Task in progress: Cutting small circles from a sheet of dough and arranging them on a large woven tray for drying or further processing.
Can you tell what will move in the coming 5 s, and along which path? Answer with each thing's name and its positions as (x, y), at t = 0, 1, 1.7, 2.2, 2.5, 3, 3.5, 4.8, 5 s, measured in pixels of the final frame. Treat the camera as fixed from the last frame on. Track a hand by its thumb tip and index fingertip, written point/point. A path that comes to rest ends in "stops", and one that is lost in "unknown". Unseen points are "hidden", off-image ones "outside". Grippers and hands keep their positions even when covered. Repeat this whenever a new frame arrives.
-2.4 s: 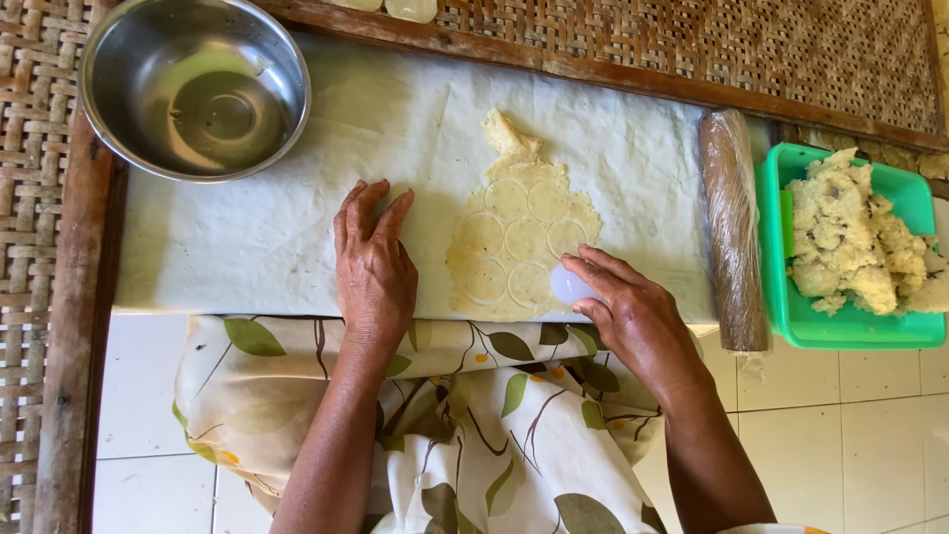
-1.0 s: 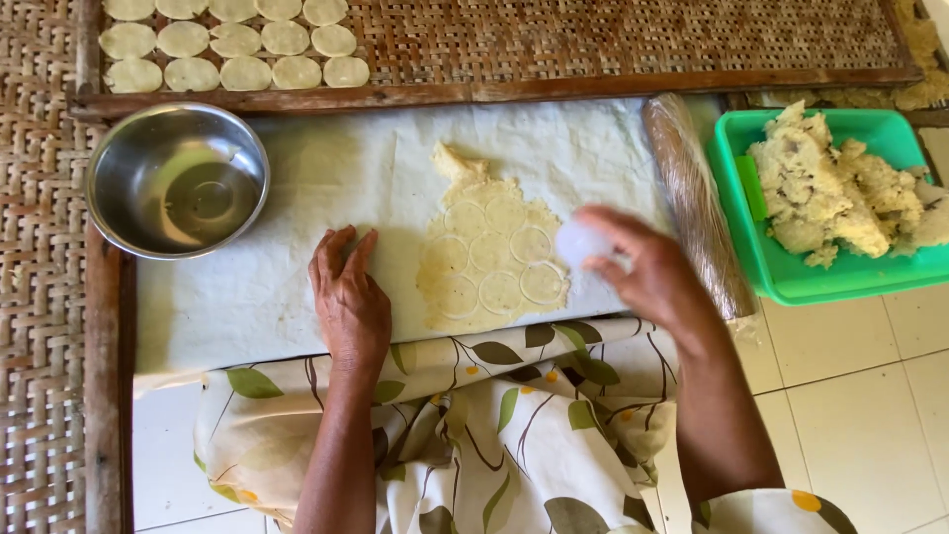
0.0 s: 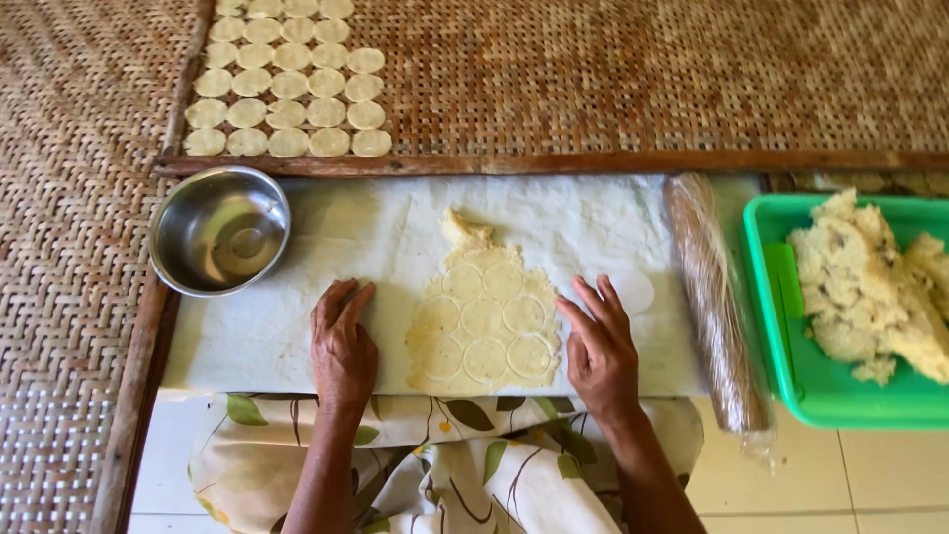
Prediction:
left hand: (354, 327)/(373, 290) (386, 317)/(409, 278) (428, 314)/(418, 285) (396, 299)/(399, 302) (389, 302)/(388, 300) (393, 334)/(394, 322) (400, 342)/(381, 332) (416, 398)/(404, 386) (405, 399)/(401, 380)
right hand: (577, 321)/(554, 298) (566, 328)/(544, 308) (560, 321)/(540, 300) (562, 321)/(542, 300) (562, 322)/(540, 301) (563, 320)/(541, 300) (562, 319)/(539, 299) (557, 316)/(538, 296) (550, 328)/(536, 310)

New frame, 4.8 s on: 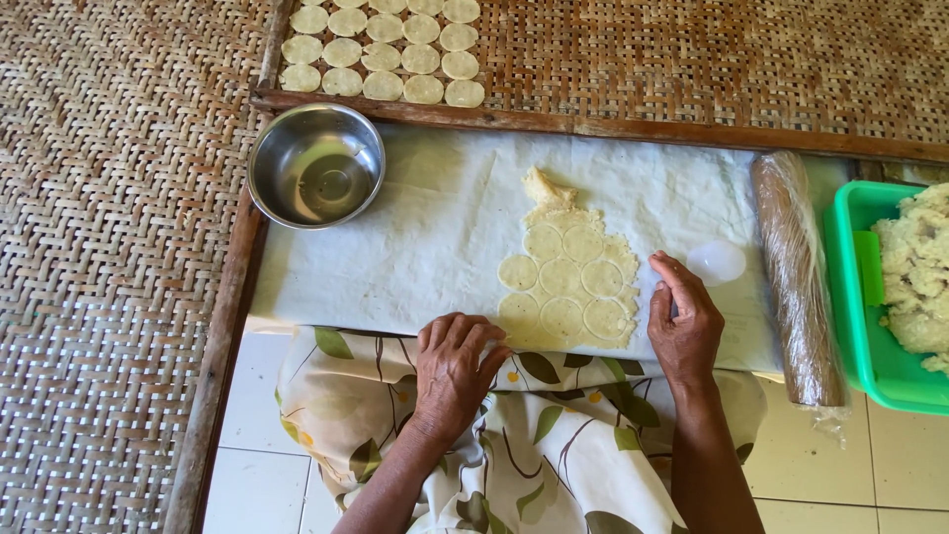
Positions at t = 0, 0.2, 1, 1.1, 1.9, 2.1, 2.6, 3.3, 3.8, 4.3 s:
thin strip of scrap dough: hidden hidden hidden hidden (553, 339) (556, 339) (563, 339) (690, 302) (673, 213) (682, 188)
left hand: (515, 350)/(504, 338) (507, 351)/(504, 331) (500, 338)/(501, 329) (494, 330)/(505, 342) (519, 344)/(538, 341) (519, 343)/(545, 345) (521, 357)/(508, 356) (483, 331)/(505, 348) (502, 368)/(500, 360) (527, 400)/(517, 394)
right hand: (665, 283)/(650, 260) (658, 294)/(650, 273) (498, 363)/(498, 321) (502, 351)/(504, 318) (557, 353)/(563, 325) (544, 359)/(542, 319) (559, 361)/(553, 345) (713, 308)/(726, 280) (705, 182)/(704, 174) (714, 163)/(701, 141)

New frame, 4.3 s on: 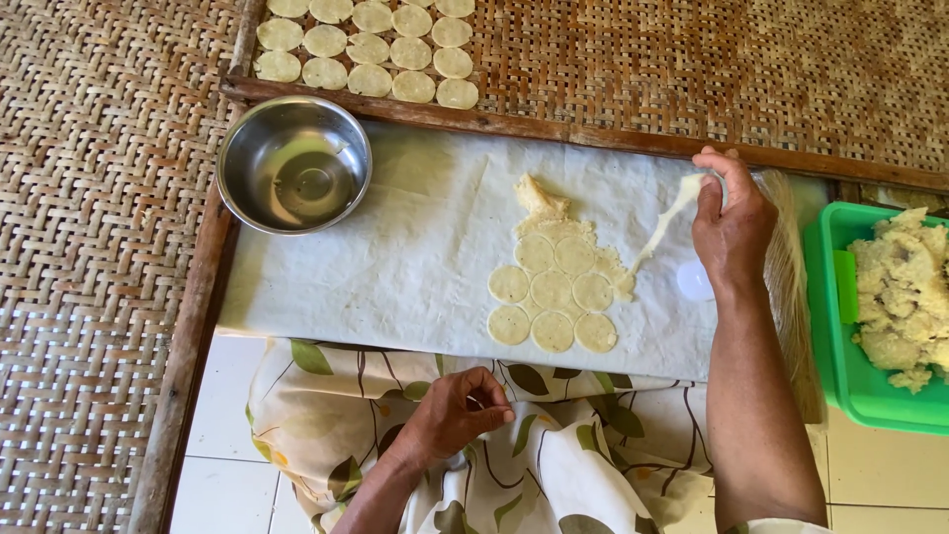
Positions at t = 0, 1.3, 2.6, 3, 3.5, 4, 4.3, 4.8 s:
thin strip of scrap dough: (675, 208) (647, 221) stops
left hand: (511, 419)/(501, 413) (423, 304)/(454, 305) (430, 306)/(458, 304) stops
right hand: (710, 187)/(699, 164) (631, 293)/(629, 284) (637, 284)/(638, 274) (661, 254)/(638, 241) (632, 286)/(627, 269) (677, 213)/(666, 195) (617, 213)/(610, 204) (622, 231)/(616, 216)

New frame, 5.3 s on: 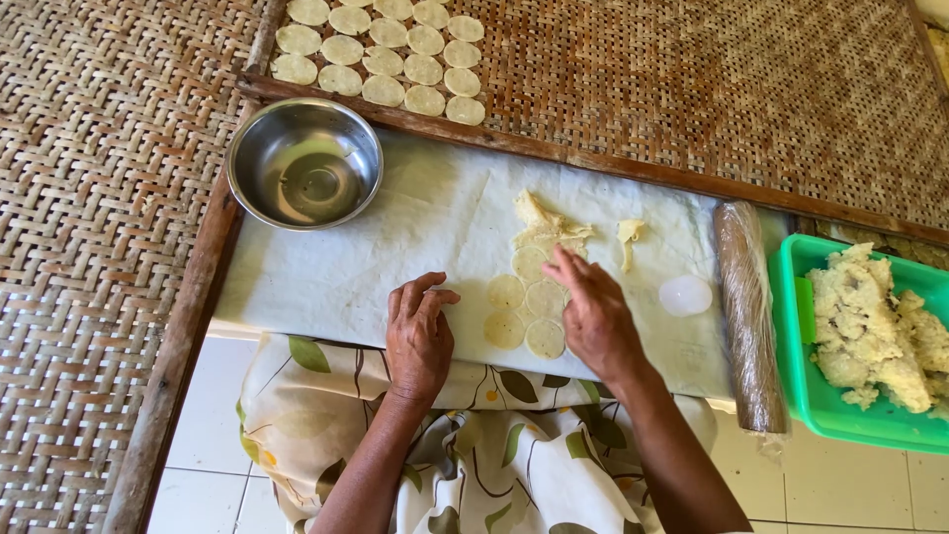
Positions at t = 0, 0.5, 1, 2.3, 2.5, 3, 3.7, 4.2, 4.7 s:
right hand: (573, 294)/(557, 242) (550, 313)/(526, 261) (552, 310)/(527, 259) (534, 333)/(539, 282) (525, 324)/(541, 266) (512, 371)/(525, 305) (523, 375)/(535, 308) (529, 348)/(529, 309) (530, 345)/(521, 311)

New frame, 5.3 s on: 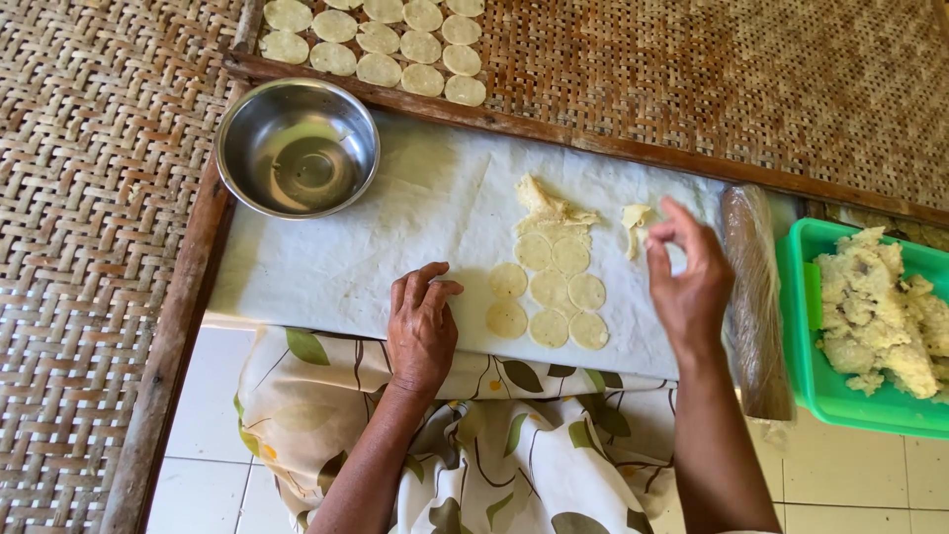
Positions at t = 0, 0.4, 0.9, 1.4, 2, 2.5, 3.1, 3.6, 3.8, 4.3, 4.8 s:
right hand: (655, 242)/(668, 202) (648, 213)/(651, 168) (660, 243)/(660, 190) (549, 309)/(559, 248) (561, 308)/(568, 249) (563, 319)/(568, 259) (579, 330)/(579, 273) (586, 302)/(595, 250) (581, 311)/(594, 259) (621, 246)/(631, 194) (596, 232)/(580, 177)

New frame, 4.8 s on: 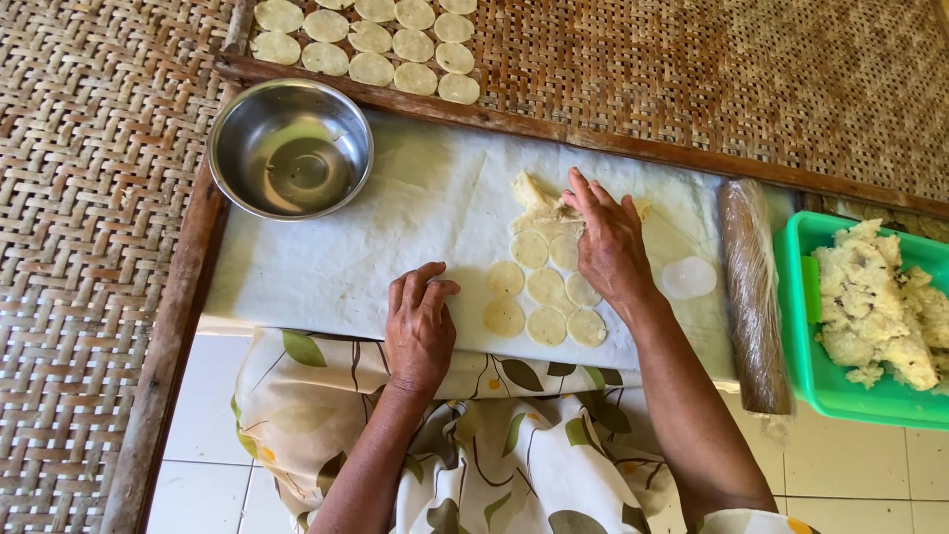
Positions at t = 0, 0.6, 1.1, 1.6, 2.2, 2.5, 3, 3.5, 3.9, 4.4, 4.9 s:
right hand: (590, 227)/(573, 171) (615, 238)/(610, 170) (555, 363)/(559, 299) (573, 355)/(580, 290) (567, 355)/(573, 290) (558, 357)/(560, 291) (569, 350)/(575, 287) (572, 362)/(571, 298) (592, 351)/(592, 282) (582, 331)/(593, 265) (594, 211)/(604, 154)

